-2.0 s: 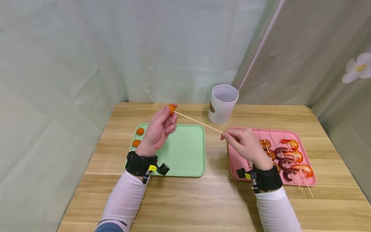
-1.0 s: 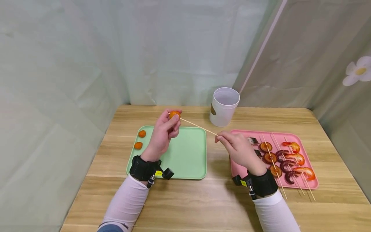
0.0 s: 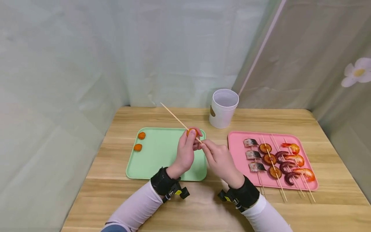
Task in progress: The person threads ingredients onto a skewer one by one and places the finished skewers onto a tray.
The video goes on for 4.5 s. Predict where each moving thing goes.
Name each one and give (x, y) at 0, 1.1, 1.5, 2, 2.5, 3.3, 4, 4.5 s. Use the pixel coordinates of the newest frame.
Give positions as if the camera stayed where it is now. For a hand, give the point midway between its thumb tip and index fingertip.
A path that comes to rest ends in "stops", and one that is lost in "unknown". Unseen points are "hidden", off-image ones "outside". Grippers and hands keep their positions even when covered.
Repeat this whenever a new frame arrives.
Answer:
bamboo skewer: (184, 126) (195, 117) (196, 116) (202, 113) stops
orange meatball: (192, 133) (208, 130) (209, 129) (214, 127) stops
orange meatball: (137, 148) (137, 148) (137, 148) (137, 148) (137, 148) (137, 147) (137, 137) (160, 120)
left hand: (192, 133) (186, 135) (160, 129) (136, 138) (134, 145) (133, 150) (136, 139) (156, 123)
right hand: (194, 147) (204, 139) (206, 138) (210, 136) stops

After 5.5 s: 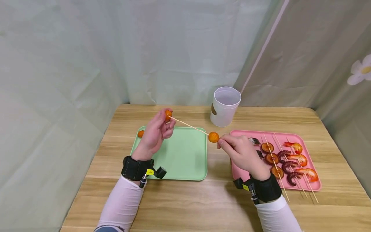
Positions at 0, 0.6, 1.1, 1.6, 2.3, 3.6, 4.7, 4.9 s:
bamboo skewer: (196, 129) (195, 129) (193, 129) (191, 131) (190, 132) (174, 128) (195, 120) (198, 119)
orange meatball: (213, 137) (212, 137) (209, 137) (206, 138) (206, 139) (190, 144) (207, 132) (210, 131)
orange meatball: (168, 116) (170, 116) (168, 117) (166, 119) (166, 121) (176, 132) (195, 121) (198, 119)
left hand: (162, 111) (169, 115) (169, 117) (168, 119) (167, 121) (177, 129) (162, 119) (145, 118)
right hand: (213, 145) (211, 145) (207, 144) (204, 145) (205, 146) (188, 153) (204, 141) (207, 140)

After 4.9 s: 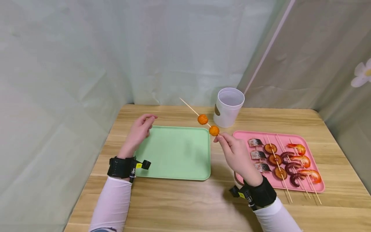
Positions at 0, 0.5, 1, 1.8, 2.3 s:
orange meatball: (145, 133) (145, 133) (145, 133) (146, 123) hidden
left hand: (149, 118) (140, 132) (141, 134) (145, 122) unknown

